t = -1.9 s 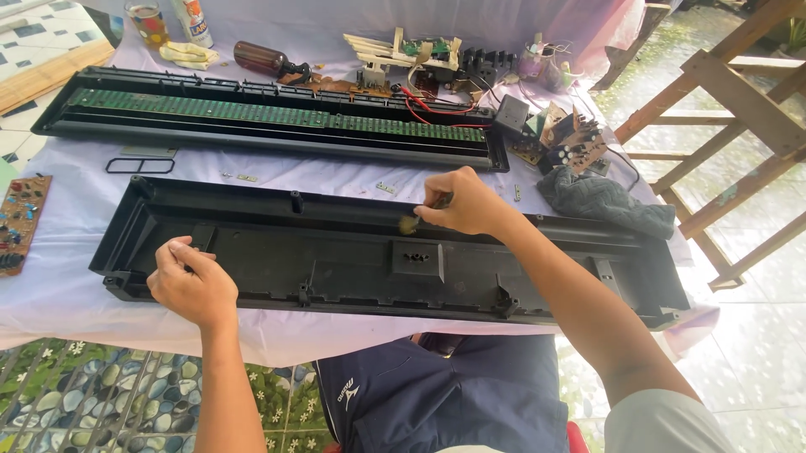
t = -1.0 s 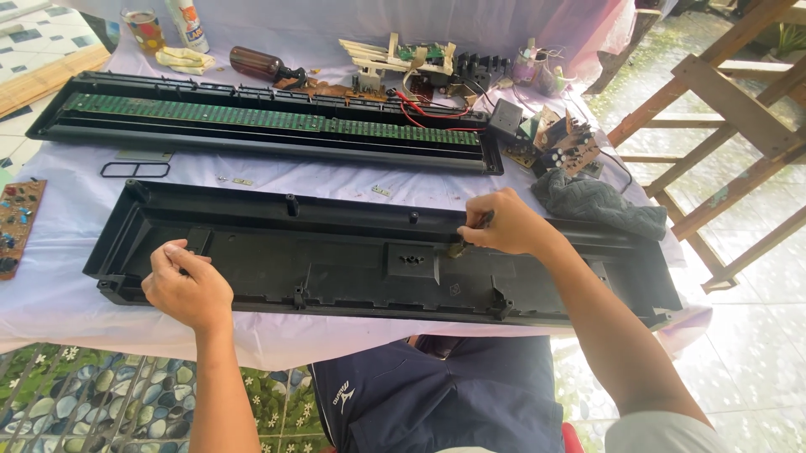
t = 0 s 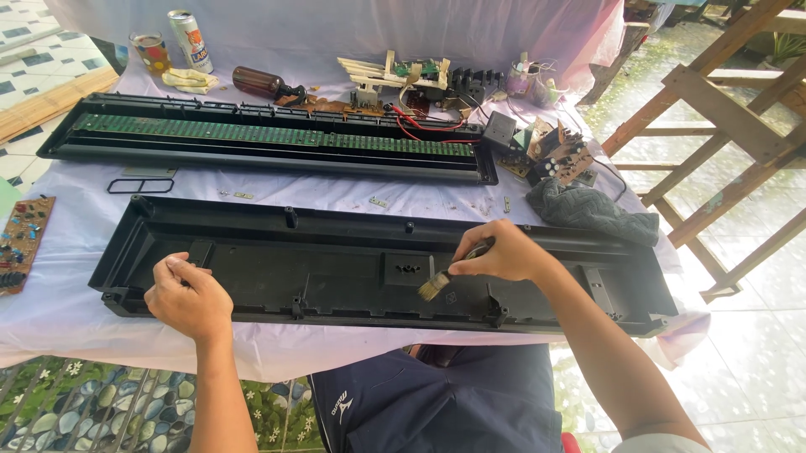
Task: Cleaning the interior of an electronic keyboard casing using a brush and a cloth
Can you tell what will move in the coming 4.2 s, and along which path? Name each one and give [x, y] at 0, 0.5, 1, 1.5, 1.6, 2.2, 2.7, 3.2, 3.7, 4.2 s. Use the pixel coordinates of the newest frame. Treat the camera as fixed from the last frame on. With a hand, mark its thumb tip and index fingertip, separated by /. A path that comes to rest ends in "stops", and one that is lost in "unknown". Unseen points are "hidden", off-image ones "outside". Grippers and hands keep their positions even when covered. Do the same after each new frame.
small paintbrush with dark handle: [453, 271] [475, 246] [459, 265] [455, 267] [459, 267] [460, 259] [473, 247] [471, 239] [483, 246] [492, 246]
right hand: [451, 271]/[457, 268] [472, 249]/[470, 244] [458, 270]/[454, 263] [454, 263]/[451, 259] [458, 264]/[456, 260] [461, 252]/[458, 250] [465, 240]/[475, 244] [468, 227]/[476, 234] [480, 235]/[489, 240] [487, 238]/[497, 245]

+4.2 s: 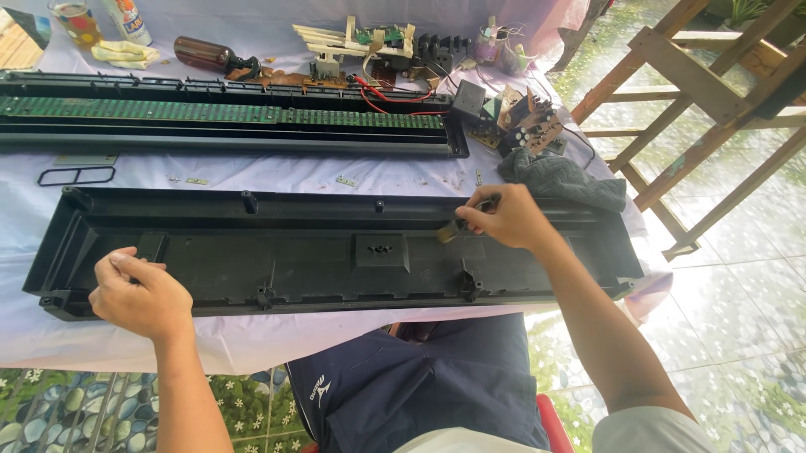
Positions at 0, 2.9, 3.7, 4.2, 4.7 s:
small paintbrush with dark handle: [463, 220] hidden hidden [456, 220] [436, 191]
left hand: [113, 260]/[135, 253] [393, 236]/[381, 199] [393, 237]/[382, 198] [406, 255]/[384, 218] [394, 270]/[388, 252]

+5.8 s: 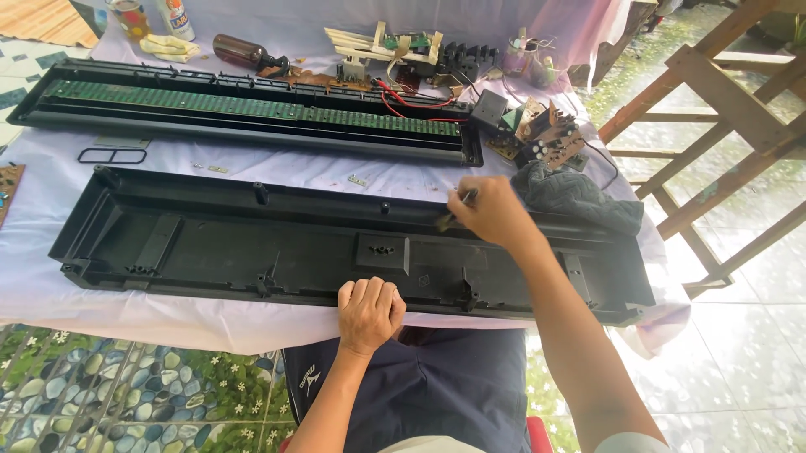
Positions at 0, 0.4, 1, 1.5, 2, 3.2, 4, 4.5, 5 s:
small paintbrush with dark handle: [457, 210] [472, 210] [492, 214] [527, 219] [534, 236] [512, 241] [537, 238] [554, 234] [539, 223]
right hand: [447, 194]/[460, 206] [464, 198]/[473, 210] [492, 202]/[499, 215] [525, 203]/[528, 224] [533, 218]/[532, 238] [512, 234]/[513, 236] [528, 228]/[534, 242] [542, 224]/[551, 235] [548, 204]/[545, 218]

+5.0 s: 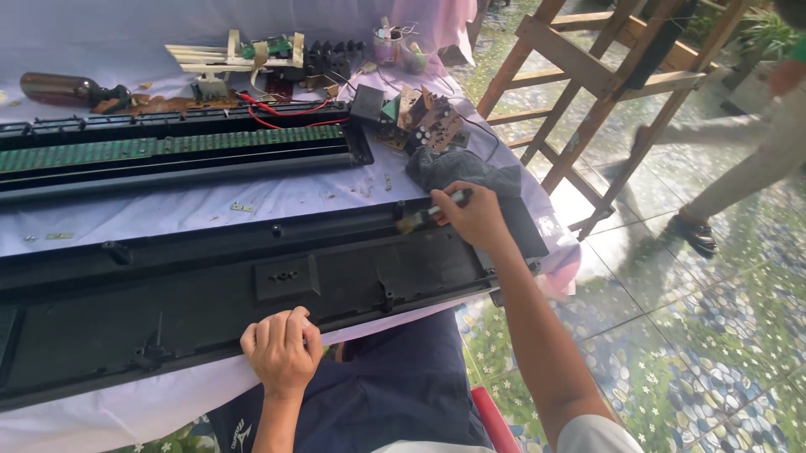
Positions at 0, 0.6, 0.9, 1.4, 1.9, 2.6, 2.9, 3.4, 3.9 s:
small paintbrush with dark handle: [432, 211] [444, 200] [459, 199] [473, 203] [485, 196] [463, 217] [477, 214] [468, 223] [468, 228]
right hand: [435, 191]/[437, 206] [448, 180]/[450, 194] [462, 180]/[465, 194] [475, 184]/[476, 196] [490, 178]/[491, 190] [460, 202]/[464, 215] [470, 200]/[477, 211] [466, 206]/[474, 216] [465, 211]/[473, 221]

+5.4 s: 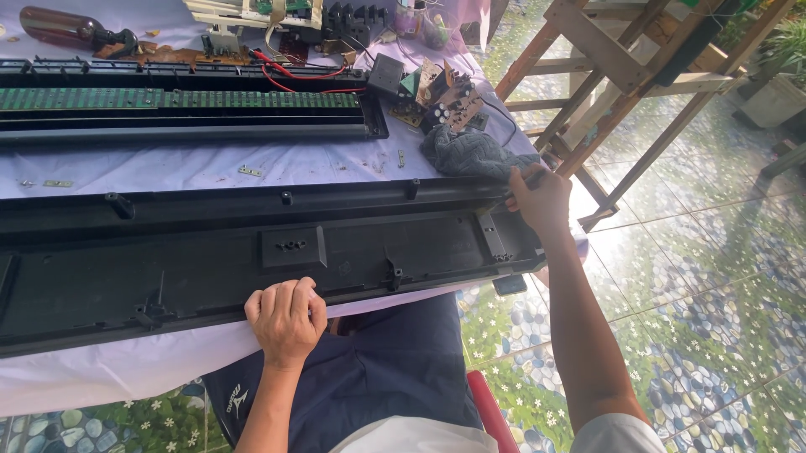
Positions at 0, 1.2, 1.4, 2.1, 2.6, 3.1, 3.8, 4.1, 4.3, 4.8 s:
small paintbrush with dark handle: [511, 194] [518, 187] [529, 184] [532, 184] [509, 188] [530, 184] [522, 201] [523, 201] [528, 200] [535, 190]
right hand: [513, 171]/[513, 191] [521, 175]/[524, 180] [529, 171]/[532, 179] [534, 165]/[537, 177] [512, 173]/[517, 182] [533, 168]/[535, 179] [523, 184]/[526, 194] [524, 188]/[529, 193] [530, 185]/[532, 194] [529, 180]/[529, 188]

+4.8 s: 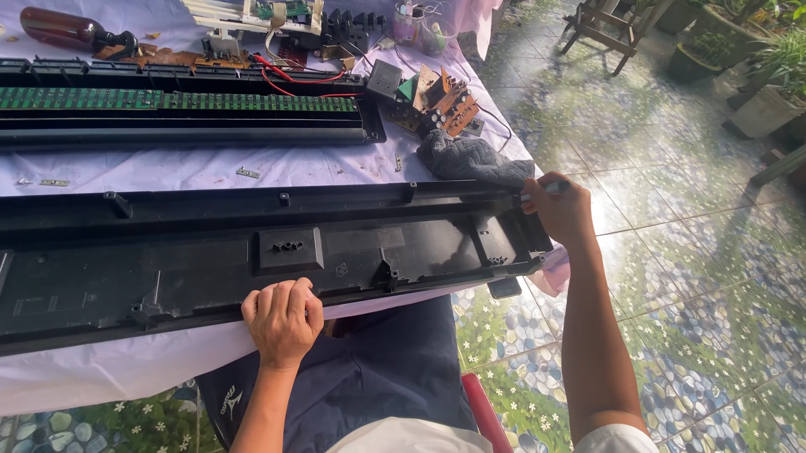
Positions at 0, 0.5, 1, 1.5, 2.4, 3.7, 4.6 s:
small paintbrush with dark handle: [529, 196] [468, 220] [486, 202] [470, 213] [461, 201] [459, 209] [448, 202]
right hand: [523, 186]/[524, 194] [474, 198]/[479, 211] [487, 186]/[491, 197] [477, 190]/[481, 203] [462, 187]/[464, 200] [457, 194]/[464, 206] [451, 187]/[451, 201]

